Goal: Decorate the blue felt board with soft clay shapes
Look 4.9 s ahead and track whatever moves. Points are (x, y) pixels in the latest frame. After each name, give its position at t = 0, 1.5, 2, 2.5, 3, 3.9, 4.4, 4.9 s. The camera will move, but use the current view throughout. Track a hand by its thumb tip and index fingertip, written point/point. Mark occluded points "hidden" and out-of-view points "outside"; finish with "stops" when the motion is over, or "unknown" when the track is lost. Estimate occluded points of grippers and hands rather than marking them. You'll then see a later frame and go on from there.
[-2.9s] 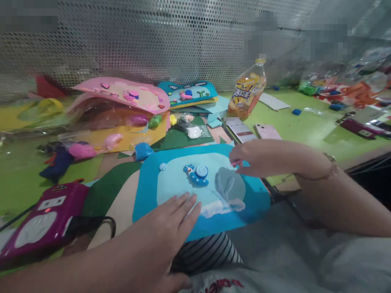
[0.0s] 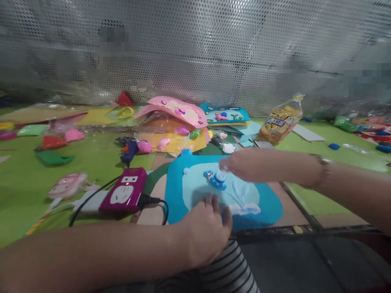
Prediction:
clear bag of blue clay: (186, 153) (227, 185) (225, 186) (221, 187) (221, 186) (221, 190) (221, 194) (224, 188)
thin pink sculpting tool: hidden (258, 169) (253, 173) (249, 170) (253, 169) (255, 171) (258, 199) (249, 214)
left hand: (226, 243)/(228, 210) (231, 193)/(224, 180) (229, 192)/(227, 187) (229, 188)/(224, 189) (225, 188)/(223, 189) (224, 192)/(222, 191) (225, 195)/(224, 184) (236, 201)/(223, 214)

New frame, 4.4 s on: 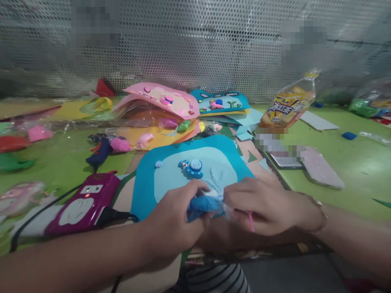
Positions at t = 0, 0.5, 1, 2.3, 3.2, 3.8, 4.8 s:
clear bag of blue clay: (206, 205) (208, 200) (215, 206) (213, 210) (185, 160) (145, 152) (145, 164)
thin pink sculpting tool: (251, 221) (237, 245) (258, 224) (255, 219) (259, 146) (242, 154) hidden
small piece of blue clay: hidden hidden hidden (240, 205) (236, 149) hidden hidden
left hand: (209, 209)/(208, 195) (218, 228)/(203, 240) (204, 220)/(197, 244) (213, 222)/(209, 217) (192, 163)/(179, 166) (149, 157)/(143, 148) (216, 186)/(205, 197)
right hand: (232, 212)/(239, 223) (217, 234)/(225, 240) (235, 210)/(248, 226) (229, 210)/(227, 208) (237, 148)/(229, 137) (222, 168)/(220, 167) (241, 150)/(231, 131)

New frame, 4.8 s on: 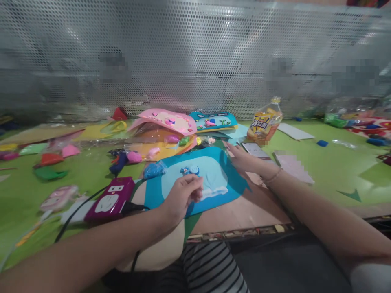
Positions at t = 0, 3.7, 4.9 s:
left hand: (206, 177)/(200, 188) (198, 236)/(218, 221) (200, 231)/(211, 215)
right hand: (230, 157)/(222, 142) (195, 275)/(182, 231) (210, 160)/(211, 157)

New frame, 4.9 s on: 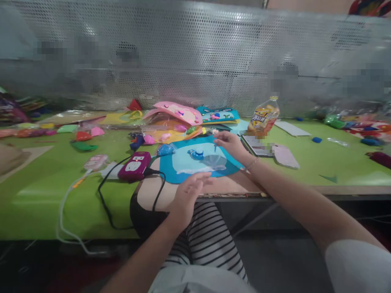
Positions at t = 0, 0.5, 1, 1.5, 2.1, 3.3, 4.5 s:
small piece of blue clay: (216, 146) (214, 157) (214, 157) (214, 157) (215, 155) hidden hidden
left hand: (202, 181)/(210, 175) (217, 178)/(218, 172) (220, 178)/(220, 170) (224, 172)/(220, 163) (224, 173)/(219, 160) (225, 168)/(215, 157) (217, 175)/(208, 160)
right hand: (213, 141)/(213, 140) (211, 152)/(211, 152) (212, 152)/(213, 154) (212, 151)/(213, 153) (216, 149)/(214, 153) (225, 152)/(214, 155) (222, 165)/(207, 162)

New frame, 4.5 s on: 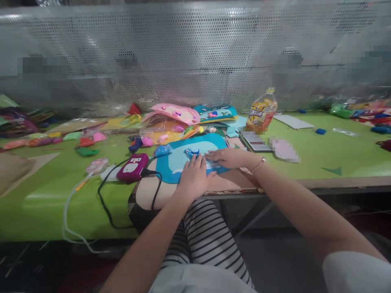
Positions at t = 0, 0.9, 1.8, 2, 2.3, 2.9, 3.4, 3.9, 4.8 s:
clear bag of blue clay: (162, 151) (162, 151) (162, 151) (162, 151) (162, 151) (162, 151) (166, 149) (165, 145) (186, 201)
left hand: (214, 173)/(205, 158) (185, 165)/(184, 161) (189, 160)/(187, 153) (191, 157)/(188, 151) (194, 155)/(190, 149) (196, 155)/(192, 150) (171, 150)/(169, 144) (167, 151)/(163, 142) (186, 205)/(189, 191)
right hand: (219, 162)/(204, 160) (219, 160)/(202, 159) (219, 160)/(204, 159) (219, 160)/(204, 159) (219, 160)/(204, 159) (220, 160)/(204, 160) (220, 156)/(205, 157) (217, 149)/(206, 148) (205, 200)/(192, 201)

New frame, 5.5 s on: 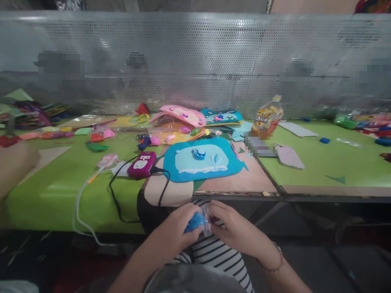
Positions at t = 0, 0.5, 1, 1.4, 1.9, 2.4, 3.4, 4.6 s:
clear bag of blue clay: (198, 221) (202, 223) (206, 218) (204, 214) (201, 211) (202, 221) (205, 230) (167, 145)
small piece of blue clay: hidden hidden hidden (243, 201) hidden hidden hidden (226, 205)
left hand: (201, 228)/(204, 218) (204, 232)/(206, 219) (207, 226)/(209, 208) (207, 220)/(207, 205) (203, 200)/(210, 216) (199, 199)/(212, 214) (203, 216)/(207, 227) (176, 148)/(175, 144)
right hand: (213, 226)/(209, 227) (211, 228)/(207, 227) (216, 220)/(209, 219) (239, 203)/(236, 197) (223, 199)/(220, 204) (211, 209)/(216, 222) (211, 226)/(221, 237) (223, 206)/(218, 204)

